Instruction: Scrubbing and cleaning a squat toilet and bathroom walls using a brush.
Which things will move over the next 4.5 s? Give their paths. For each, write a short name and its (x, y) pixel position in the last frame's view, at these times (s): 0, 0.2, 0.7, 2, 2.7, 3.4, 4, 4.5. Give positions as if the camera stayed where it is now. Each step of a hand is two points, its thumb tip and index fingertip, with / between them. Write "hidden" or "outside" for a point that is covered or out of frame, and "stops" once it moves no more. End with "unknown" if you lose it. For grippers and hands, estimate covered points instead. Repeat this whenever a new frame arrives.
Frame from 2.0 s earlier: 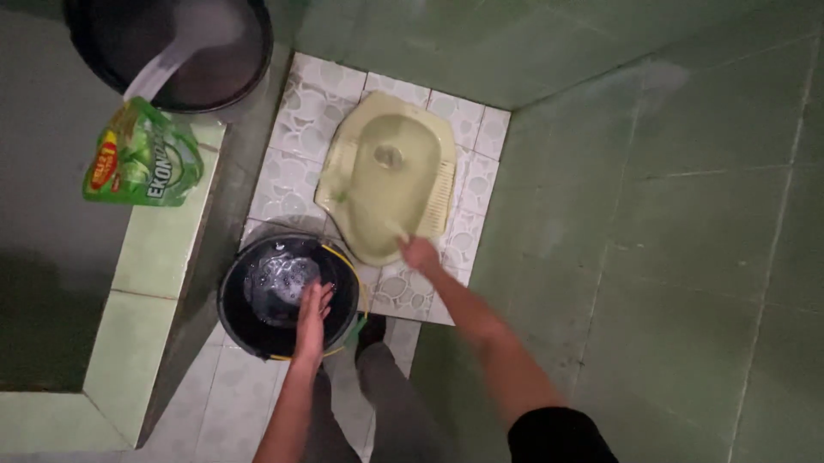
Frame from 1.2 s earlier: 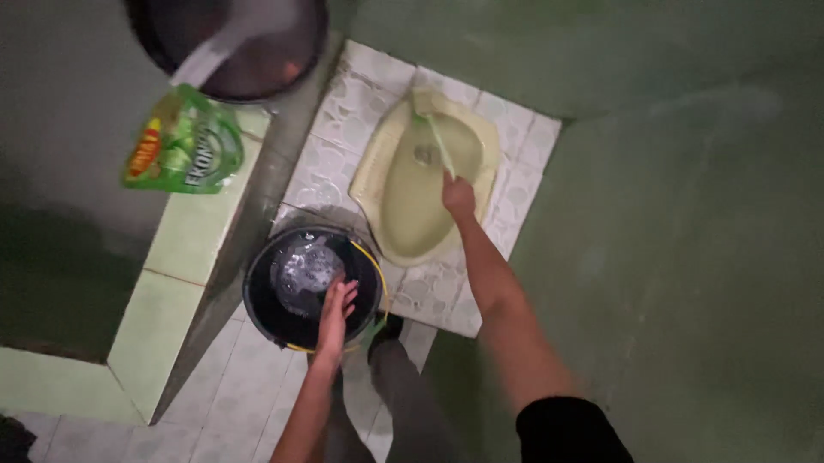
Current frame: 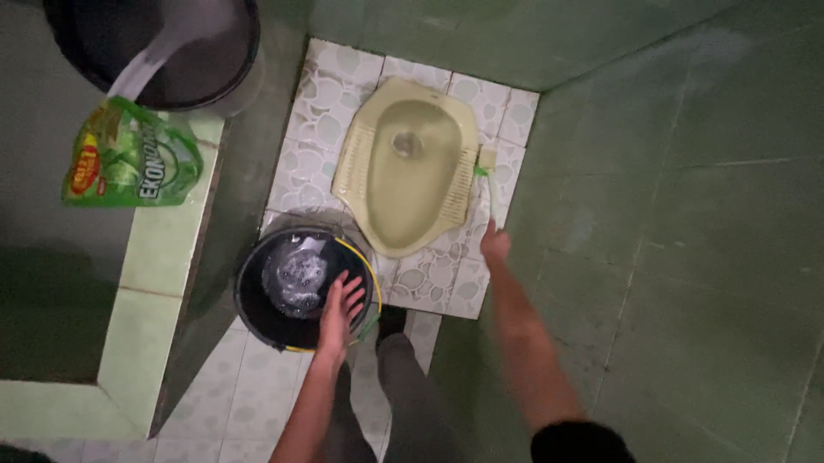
pale green long-handled toilet brush: (489, 193) (472, 203) (460, 227) (382, 277) (377, 212) (366, 219) (379, 180) (395, 129)
left hand: (335, 282)/(345, 271) (338, 290)/(348, 278) (328, 314)/(340, 301) (324, 321)/(335, 307) (310, 320)/(322, 307) (313, 293)/(326, 282) (324, 282)/(334, 273) (331, 280)/(340, 270)
right hand: (489, 216)/(493, 228) (477, 240)/(481, 250) (459, 266)/(464, 273) (390, 317)/(393, 324) (390, 260)/(397, 258) (388, 248)/(397, 254) (401, 210)/(416, 215) (414, 163)/(427, 175)

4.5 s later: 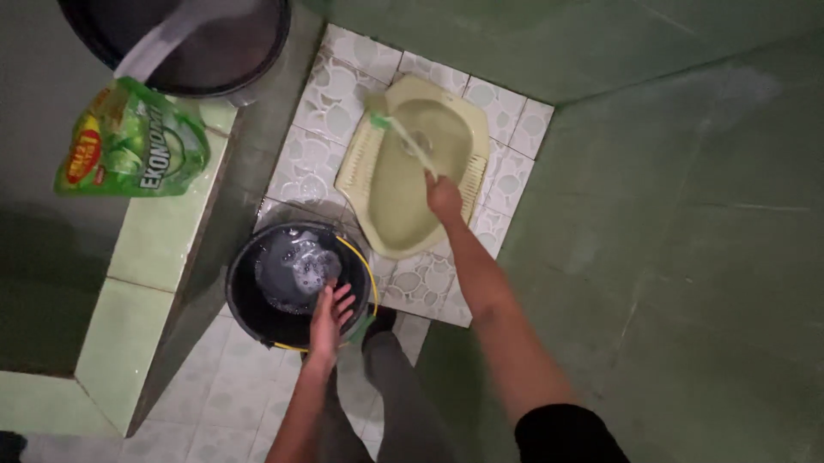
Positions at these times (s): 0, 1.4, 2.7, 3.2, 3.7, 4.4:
pale green long-handled toilet brush: (403, 136) (475, 211) (420, 304) (400, 293) (357, 269) (397, 186)
left hand: (325, 289)/(335, 278) (335, 309)/(345, 298) (323, 343)/(335, 328) (316, 345)/(328, 330) (300, 344)/(313, 330) (298, 331)/(312, 318)
right hand: (421, 173)/(432, 185) (475, 246)/(475, 262) (425, 344)/(430, 349) (405, 336)/(410, 347) (379, 310)/(383, 308) (412, 225)/(424, 237)

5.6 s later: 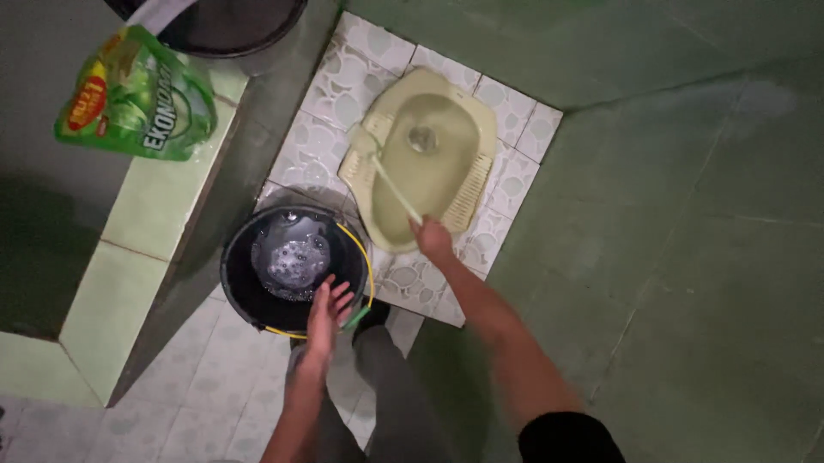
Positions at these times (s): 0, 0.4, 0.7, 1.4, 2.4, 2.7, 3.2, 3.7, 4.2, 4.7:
pale green long-handled toilet brush: (389, 181) (406, 138) (465, 121) (480, 181) (469, 227) (456, 254) (443, 244) (385, 245) (381, 229) (375, 205)
left hand: (322, 286)/(332, 276) (326, 290)/(335, 280) (332, 291)/(342, 282) (337, 294)/(347, 285) (355, 298)/(362, 292) (361, 295)/(366, 291) (355, 294)/(360, 288) (343, 292)/(351, 287) (335, 290)/(343, 285) (312, 313)/(320, 305)
right hand: (412, 216)/(425, 220) (422, 167)/(434, 181) (461, 158)/(466, 156) (479, 220)/(484, 226) (458, 269)/(463, 261) (459, 270)/(464, 269) (442, 279)/(448, 287) (375, 285)/(378, 279) (379, 264)/(374, 279) (391, 247)/(391, 251)

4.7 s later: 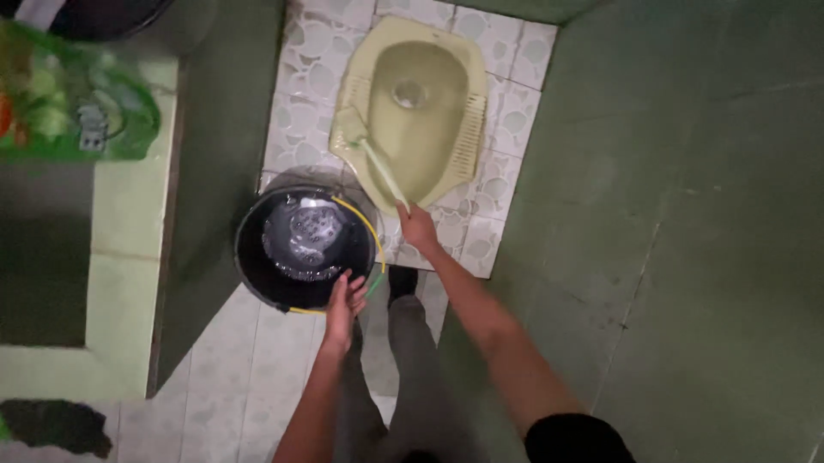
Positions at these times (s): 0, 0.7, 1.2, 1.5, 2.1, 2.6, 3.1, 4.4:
pale green long-handled toilet brush: (377, 161) (339, 287) (345, 279) (391, 213) (390, 154) (420, 131) (400, 153) (397, 129)
left hand: (340, 278)/(349, 270) (316, 315)/(328, 304) (314, 327)/(330, 314) (312, 326)/(327, 314) (330, 302)/(344, 291) (348, 275)/(359, 267) (375, 269)/(373, 263) (397, 265)/(372, 246)
right hand: (403, 199)/(406, 203) (371, 305)/(384, 301) (392, 301)/(400, 300) (438, 257)/(442, 261) (416, 182)/(428, 178) (437, 168)/(449, 175) (422, 173)/(436, 174) (416, 161)/(416, 154)

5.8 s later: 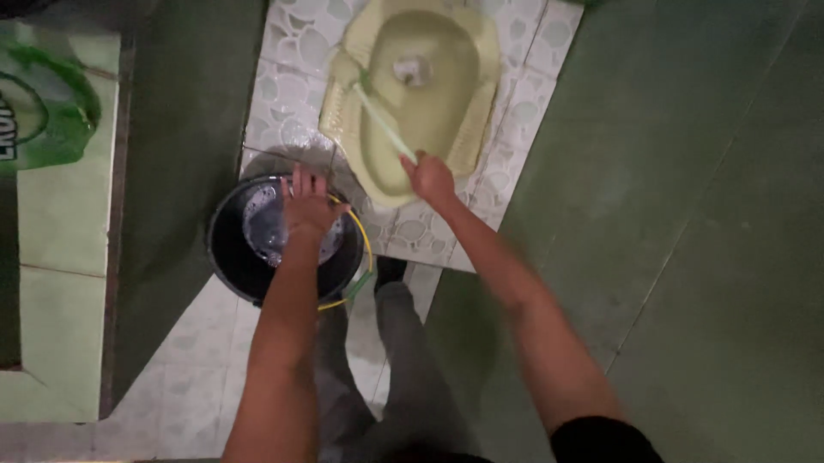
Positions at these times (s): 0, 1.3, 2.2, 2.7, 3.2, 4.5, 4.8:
pale green long-handled toilet brush: (377, 114) (430, 44) (498, 108) (479, 158) (479, 170) (407, 232) (395, 175)
right hand: (401, 157)/(418, 164) (437, 91)/(449, 110) (500, 148)/(502, 170) (478, 203)/(481, 202) (469, 226)/(476, 222) (415, 271)/(415, 285) (400, 231)/(403, 227)

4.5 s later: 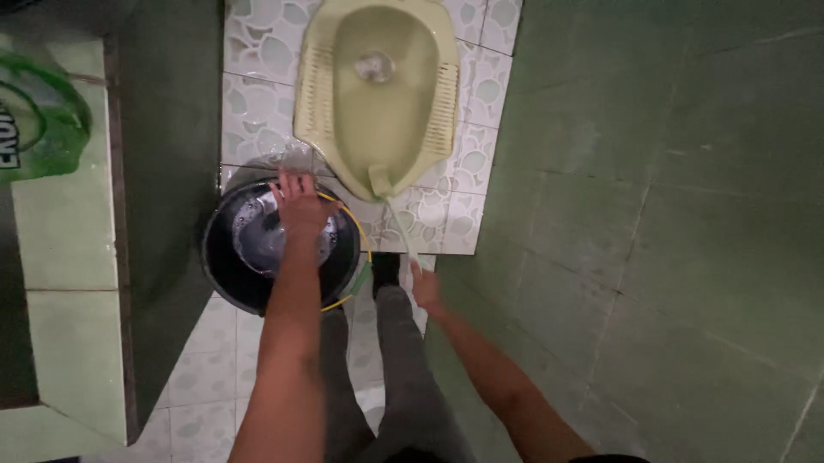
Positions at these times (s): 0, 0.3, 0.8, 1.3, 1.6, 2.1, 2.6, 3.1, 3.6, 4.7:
pale green long-handled toilet brush: (397, 221) (376, 170) (363, 159) (346, 143) (355, 184) (352, 162) (349, 149) (351, 133) (362, 152) (365, 122)
right hand: (411, 257)/(414, 272) (389, 221)/(391, 219) (384, 197)/(380, 214) (375, 192)/(385, 200) (382, 223)/(393, 223) (386, 196)/(400, 198) (390, 185)/(404, 180) (388, 160)/(403, 157) (400, 184)/(408, 182) (392, 172)/(403, 183)

